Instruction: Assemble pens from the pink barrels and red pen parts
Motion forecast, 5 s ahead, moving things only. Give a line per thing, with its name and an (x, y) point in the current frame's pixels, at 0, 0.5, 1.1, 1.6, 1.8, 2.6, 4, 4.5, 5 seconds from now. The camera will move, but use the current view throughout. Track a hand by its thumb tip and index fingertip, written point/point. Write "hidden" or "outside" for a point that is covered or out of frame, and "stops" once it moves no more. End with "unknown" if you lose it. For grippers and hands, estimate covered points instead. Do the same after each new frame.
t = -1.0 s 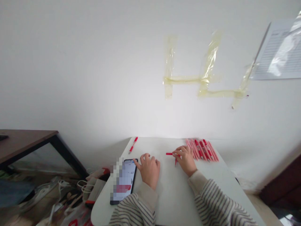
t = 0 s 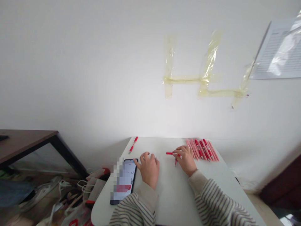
red pen grip section: (169, 153) (169, 153) (169, 153) (170, 153) (169, 153) (170, 153) (166, 155) (164, 155) (161, 153)
left hand: (155, 160)/(155, 159) (155, 160)/(155, 161) (154, 162)/(156, 159) (154, 160)/(155, 156) (153, 158)/(156, 158) (155, 153)/(155, 153) (163, 158)/(164, 155) (162, 158)/(161, 153) (160, 154)/(159, 153)

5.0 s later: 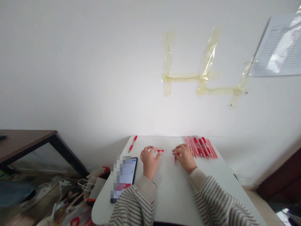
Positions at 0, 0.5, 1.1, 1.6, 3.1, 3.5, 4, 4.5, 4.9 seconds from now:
red pen grip section: (160, 151) (153, 152) stops
left hand: (159, 152)/(159, 151) (154, 153)/(154, 151) (152, 153)/(153, 150) (151, 155)/(152, 152) stops
right hand: (173, 152)/(172, 151) (173, 153)/(171, 152) (171, 154)/(168, 153) (170, 154)/(166, 155) (162, 152)/(162, 152) (160, 152)/(160, 153) (163, 154)/(158, 154) (164, 153)/(158, 152) (165, 152)/(159, 148)

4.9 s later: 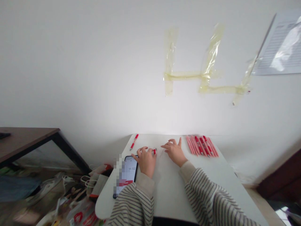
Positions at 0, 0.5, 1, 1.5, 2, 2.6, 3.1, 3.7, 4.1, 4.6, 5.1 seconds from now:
thin red ink refill: hidden hidden hidden hidden hidden hidden hidden (172, 160) (170, 160) (170, 160) (167, 162)
left hand: (154, 154)/(153, 151) (157, 153)/(154, 146) (169, 158)/(169, 155) (177, 166)/(176, 164) (176, 164)/(175, 163) (176, 165)/(175, 162) (174, 164)/(174, 163) (173, 163)/(173, 163) (170, 161)/(171, 161) (169, 161)/(170, 161) (167, 164)/(166, 164)
right hand: (167, 150)/(160, 147) (182, 149)/(177, 147) (182, 152)/(177, 151) (182, 153)/(178, 153) (182, 153)/(178, 153) (183, 152)/(179, 151) (182, 152)/(177, 152) (180, 151)/(176, 150) (181, 151)/(177, 150) stops

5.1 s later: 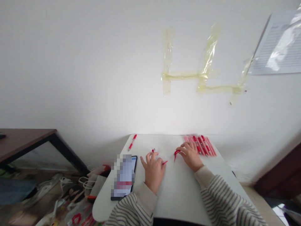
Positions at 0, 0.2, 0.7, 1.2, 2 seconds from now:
thin red ink refill: (165, 163) (164, 162) (165, 154) stops
left hand: (165, 164)/(164, 164) (164, 164)/(164, 164) (165, 155)/(165, 156) (165, 152)/(165, 153) (161, 159)/(162, 156)

